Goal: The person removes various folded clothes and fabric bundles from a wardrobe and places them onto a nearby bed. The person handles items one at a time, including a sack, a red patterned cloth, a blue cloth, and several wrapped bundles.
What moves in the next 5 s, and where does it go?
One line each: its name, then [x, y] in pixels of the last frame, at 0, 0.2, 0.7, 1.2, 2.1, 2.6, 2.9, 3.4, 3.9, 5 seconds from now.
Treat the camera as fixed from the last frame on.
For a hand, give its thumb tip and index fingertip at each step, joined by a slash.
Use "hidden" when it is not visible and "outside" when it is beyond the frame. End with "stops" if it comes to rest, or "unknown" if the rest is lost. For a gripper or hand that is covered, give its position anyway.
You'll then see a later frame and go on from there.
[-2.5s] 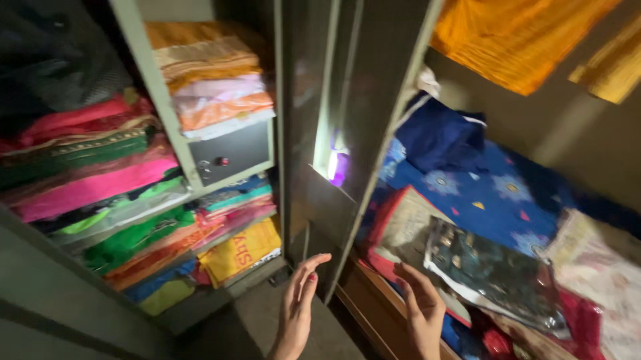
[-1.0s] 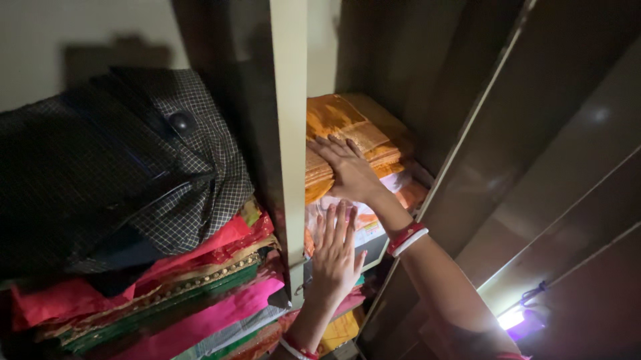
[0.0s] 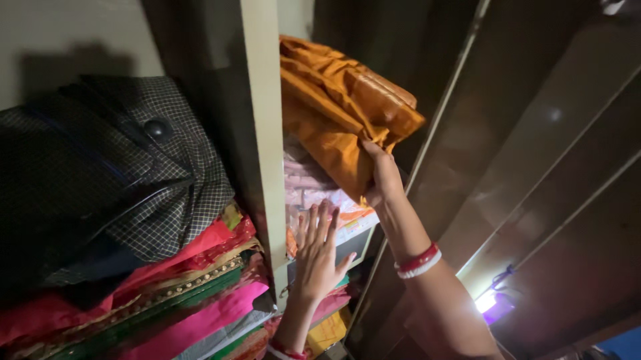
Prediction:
folded mustard-orange silk saree: [346, 110] [372, 125] [460, 242] outside outside outside outside outside outside outside
left hand: [354, 253]/[334, 206] [359, 254]/[332, 215] [447, 343]/[409, 285] outside outside outside [533, 331]/[538, 313] outside/[501, 341] outside outside
right hand: [367, 141]/[357, 136] [404, 167]/[382, 160] [489, 297]/[467, 276] outside outside outside outside outside outside outside

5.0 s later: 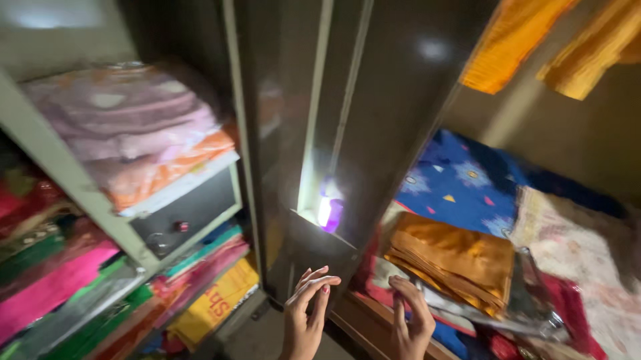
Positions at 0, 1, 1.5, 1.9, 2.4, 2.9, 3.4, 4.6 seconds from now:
pink bundle in clear plastic bag: [120, 115] [120, 115] [139, 112] [141, 105] [198, 77] [327, 189] [466, 357] [514, 276]
left hand: [326, 285]/[335, 279] [194, 207]/[161, 182] [201, 211]/[161, 173] [204, 216]/[168, 174] [185, 204]/[141, 175] [272, 288]/[258, 252] outside [480, 279]/[500, 294]
right hand: [397, 293]/[395, 284] [148, 175]/[141, 121] [140, 150]/[119, 110] [175, 111]/[172, 93] [275, 115]/[270, 110] [398, 235]/[387, 218] outside [508, 295]/[524, 276]

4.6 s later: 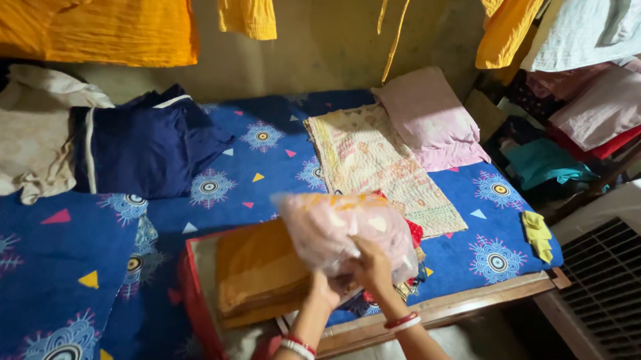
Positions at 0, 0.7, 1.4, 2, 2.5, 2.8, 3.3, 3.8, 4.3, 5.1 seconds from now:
left hand: [326, 254]/[347, 256] [329, 289]/[341, 285] outside/[362, 351] outside outside outside outside outside outside outside
right hand: [350, 262]/[351, 236] [347, 283]/[343, 248] [408, 347]/[406, 323] outside outside outside outside outside unknown

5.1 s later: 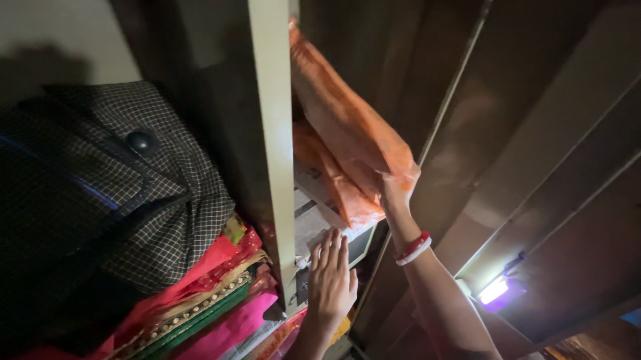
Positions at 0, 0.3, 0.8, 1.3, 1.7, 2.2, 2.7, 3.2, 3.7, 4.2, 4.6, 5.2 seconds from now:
orange plastic-wrapped packet: [351, 135] [371, 141] [449, 209] outside outside outside [532, 318] [536, 316] [527, 294] stops
left hand: [356, 269]/[341, 234] [369, 271]/[339, 231] [429, 332]/[410, 289] outside outside outside outside outside outside outside outside outside
right hand: [386, 160]/[390, 154] [407, 191]/[416, 179] [465, 279]/[463, 260] outside outside outside [575, 346]/[570, 323] outside/[589, 328] outside outside outside outside

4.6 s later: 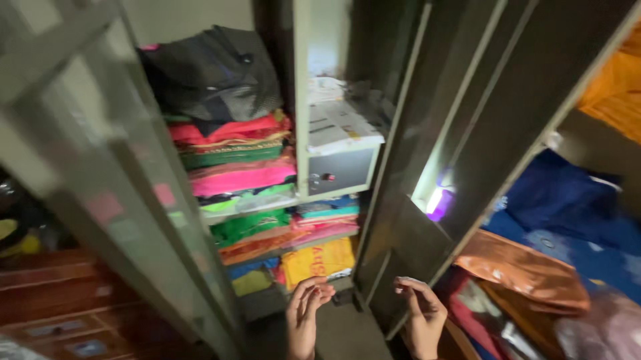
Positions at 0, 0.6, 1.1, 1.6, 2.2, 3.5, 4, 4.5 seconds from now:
black checkered backpack: [212, 78] [212, 78] [212, 78] [205, 80] [204, 69] [201, 88] [187, 93] [213, 96]
left hand: [316, 290]/[323, 281] [248, 254]/[254, 244] [233, 184]/[229, 169] [191, 135]/[183, 127] [185, 110]/[174, 109] [271, 131]/[247, 113] [220, 111]/[202, 106] [252, 124]/[207, 114]
right hand: [407, 288]/[401, 282] [273, 220]/[268, 213] [237, 132]/[236, 114] [198, 115]/[190, 71] [214, 53]/[220, 46] unknown

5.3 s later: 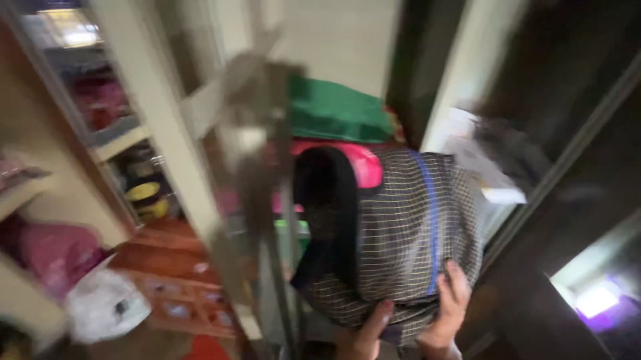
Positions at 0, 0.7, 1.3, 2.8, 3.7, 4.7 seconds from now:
black checkered backpack: [386, 235] outside outside hidden hidden hidden
left hand: [386, 312]/[372, 284] outside outside unknown
right hand: [413, 304]/[443, 274] outside unknown

